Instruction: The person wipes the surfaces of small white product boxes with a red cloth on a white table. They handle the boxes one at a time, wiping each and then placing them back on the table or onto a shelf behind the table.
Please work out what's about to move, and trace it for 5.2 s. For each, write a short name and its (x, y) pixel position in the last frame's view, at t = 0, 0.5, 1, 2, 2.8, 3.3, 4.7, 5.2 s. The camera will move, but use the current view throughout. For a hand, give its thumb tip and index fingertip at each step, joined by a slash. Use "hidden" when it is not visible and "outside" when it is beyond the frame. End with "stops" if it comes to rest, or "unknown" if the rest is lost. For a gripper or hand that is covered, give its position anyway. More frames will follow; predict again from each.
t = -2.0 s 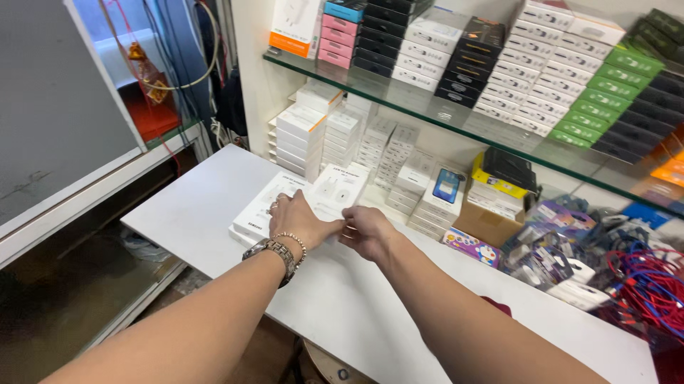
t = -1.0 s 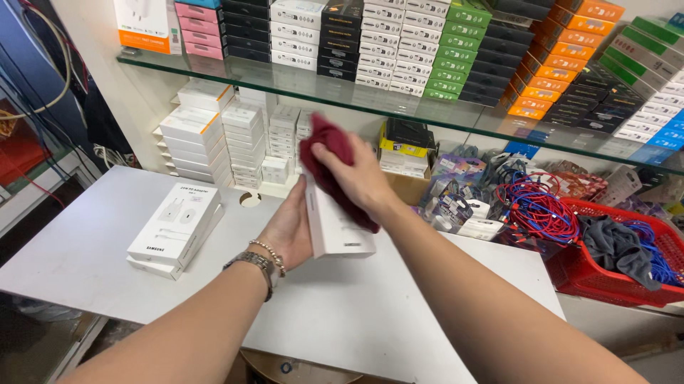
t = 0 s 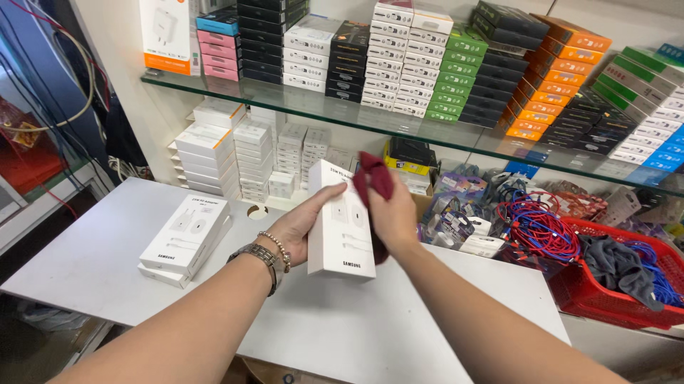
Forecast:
red cloth: (373, 192) (375, 213) (393, 212) (367, 215) (348, 184) (392, 209) (341, 255) (351, 248)
white Samsung adapter box: (344, 222) (338, 228) (360, 221) (327, 212) (344, 213) (372, 210) (300, 197) (323, 212)
left hand: (345, 179)/(358, 193) (353, 225)/(352, 202) (371, 221)/(370, 199) (291, 187)/(321, 190) (303, 157)/(345, 165) (371, 159)/(391, 183) (273, 154)/(297, 170) (308, 167)/(291, 209)
right hand: (368, 183)/(381, 168) (373, 170)/(372, 170) (391, 168)/(385, 169) (369, 187)/(378, 185) (341, 183)/(346, 174) (399, 160)/(393, 171) (362, 220)/(362, 203) (349, 218)/(351, 208)

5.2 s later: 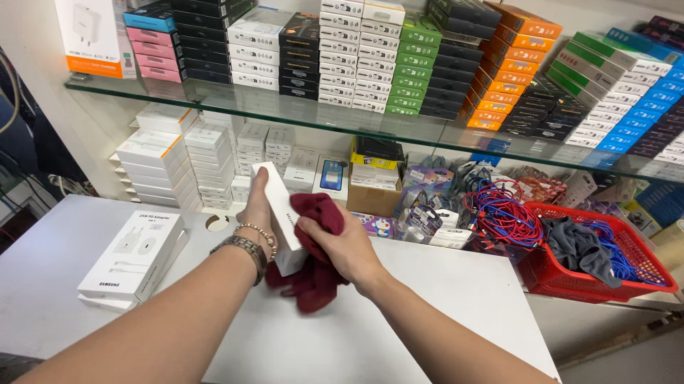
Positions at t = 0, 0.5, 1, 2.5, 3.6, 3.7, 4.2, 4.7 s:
red cloth: (315, 251) (336, 297) (336, 297) (336, 297) (328, 293) (312, 277) (190, 258) (244, 237)
white Samsung adapter box: (281, 217) (275, 236) (306, 190) (300, 158) stops
white Samsung adapter box: (133, 253) (133, 253) (133, 253) (133, 253) (133, 253) (133, 253) (132, 241) (208, 227)
left hand: (263, 169)/(252, 213) (299, 193)/(240, 209) (277, 207)/(284, 205) (286, 177)/(281, 176) (277, 236)/(275, 242) (249, 233)/(248, 237) (150, 263)/(93, 249) (215, 198)/(217, 205)
right hand: (306, 222)/(310, 210) (295, 239)/(306, 235) (305, 202)/(309, 205) (302, 177)/(320, 167) (313, 301)/(326, 264) (294, 271)/(309, 247) (180, 220)/(176, 236) (215, 208)/(243, 203)

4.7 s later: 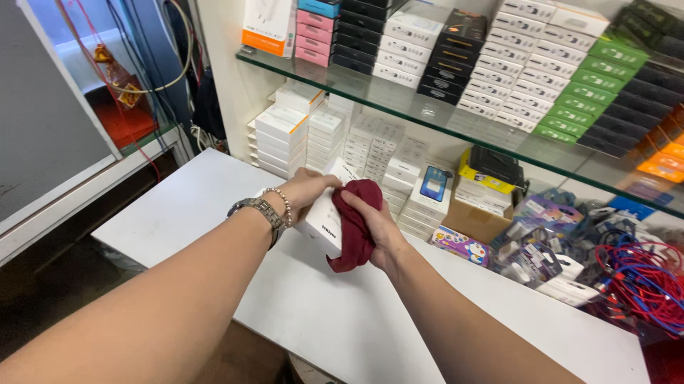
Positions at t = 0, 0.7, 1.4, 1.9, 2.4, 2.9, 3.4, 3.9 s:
red cloth: (356, 226) (443, 187) (416, 215) (450, 236) (436, 296) (421, 316) stops
white Samsung adapter box: (326, 208) (390, 204) (359, 205) (391, 222) (379, 234) (396, 206) (403, 174) (412, 156)
left hand: (344, 183)/(336, 189) (390, 209)/(381, 184) (356, 198)/(369, 207) (378, 210)/(379, 217) (370, 219)/(365, 222) (378, 195)/(380, 197) (385, 180)/(383, 176) (390, 175)/(387, 172)
right hand: (346, 193)/(361, 193) (450, 155)/(460, 150) (411, 198)/(434, 181) (450, 217)/(469, 213) (427, 261)/(438, 264) (411, 219)/(403, 224) (413, 186)/(407, 191) (419, 180)/(425, 177)

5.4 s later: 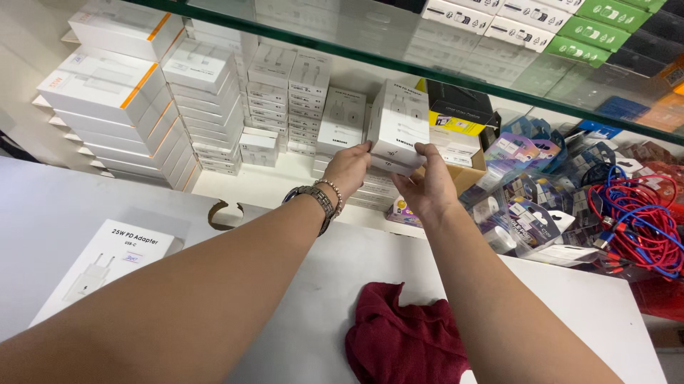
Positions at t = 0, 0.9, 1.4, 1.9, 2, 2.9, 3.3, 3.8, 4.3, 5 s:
white Samsung adapter box: (391, 162) (386, 163) (361, 142) (331, 148) (327, 145) (336, 140) (339, 148) hidden hidden hidden
white Samsung adapter box: (400, 123) (399, 122) (368, 106) (338, 113) (337, 110) (345, 104) stops
white Samsung adapter box: (102, 269) (102, 269) (102, 269) (102, 269) (102, 269) (102, 269) (102, 269) (102, 269) (134, 273) (297, 273)
white Samsung adapter box: (342, 121) (351, 114) (312, 170) (300, 279) stops
left hand: (368, 164)/(372, 144) (338, 125)/(333, 134) (258, 157)/(267, 176) (268, 173)/(270, 192) (292, 149)/(295, 160) (314, 118)/(318, 131) (325, 121)/(326, 129) (274, 136)/(275, 142) (161, 290)/(82, 240) (312, 237)/(286, 219)
right hand: (418, 146)/(417, 155) (417, 147)/(409, 155) (391, 117)/(385, 125) (352, 124)/(350, 132) (351, 123)/(345, 127) (351, 134)/(365, 129) (352, 137)/(362, 131) (316, 148)/(326, 140) (299, 218)/(306, 202) (400, 343)/(408, 296)

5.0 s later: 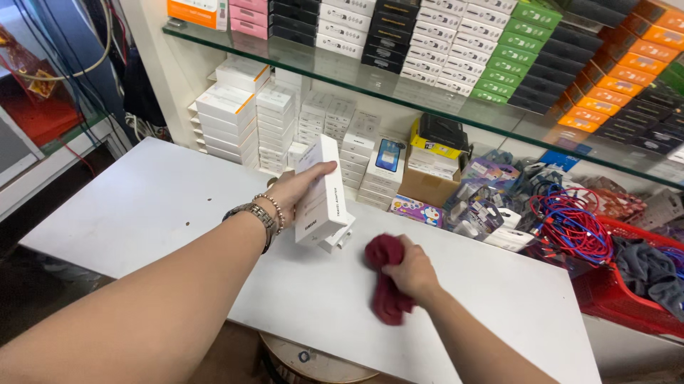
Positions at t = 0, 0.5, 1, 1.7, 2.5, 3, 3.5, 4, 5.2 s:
red cloth: (387, 277) (385, 159) (387, 178) (365, 176) (378, 157) (359, 154) (348, 173) (351, 169) (335, 173)
white Samsung adapter box: (321, 192) (369, 218) (374, 175) (340, 177) (337, 190) (303, 183) (286, 141) (292, 147) (297, 148)
left hand: (331, 167)/(317, 175) (367, 155)/(383, 185) (375, 194)/(365, 171) (352, 180)/(338, 149) (353, 153)/(304, 116) (307, 138)/(299, 140) (241, 101)/(242, 122) (277, 125)/(285, 132) (293, 115)/(295, 125)
right hand: (381, 268)/(390, 242) (378, 144)/(384, 136) (374, 135)/(376, 136) (368, 128)/(362, 127) (400, 93)/(351, 114) (370, 88)/(363, 100) (352, 136)/(359, 126) (367, 125)/(369, 122) (318, 125)/(326, 117)

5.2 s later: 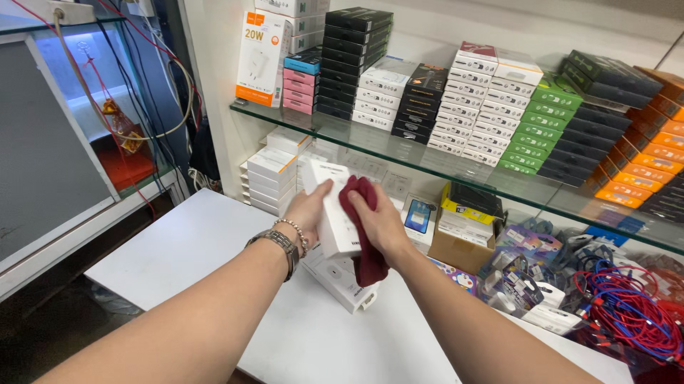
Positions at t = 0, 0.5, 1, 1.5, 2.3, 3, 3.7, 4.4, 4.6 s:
red cloth: (364, 233) (409, 351) (409, 351) (409, 351) (409, 351) (409, 351) (409, 351) (409, 351) (394, 336)
white Samsung adapter box: (332, 209) (342, 217) (380, 232) (387, 209) (395, 191) stops
white Samsung adapter box: (342, 282) (342, 282) (342, 282) (342, 282) (342, 282) (342, 282) (342, 282) (334, 268) (331, 256)
left hand: (331, 181)/(333, 189) (339, 204)/(334, 207) (363, 230)/(361, 238) (370, 215)/(369, 213) (377, 206)/(378, 202) (377, 208)/(372, 209) (312, 253)/(293, 247) (322, 244)/(308, 252) (322, 247)/(302, 248)
right hand: (351, 191)/(359, 185) (393, 266)/(398, 278) (390, 241)/(386, 246) (397, 218)/(394, 222) (395, 213)/(404, 208) (398, 213)/(420, 213) (384, 260)/(380, 274) (372, 289)/(399, 269) (396, 361)/(397, 313)

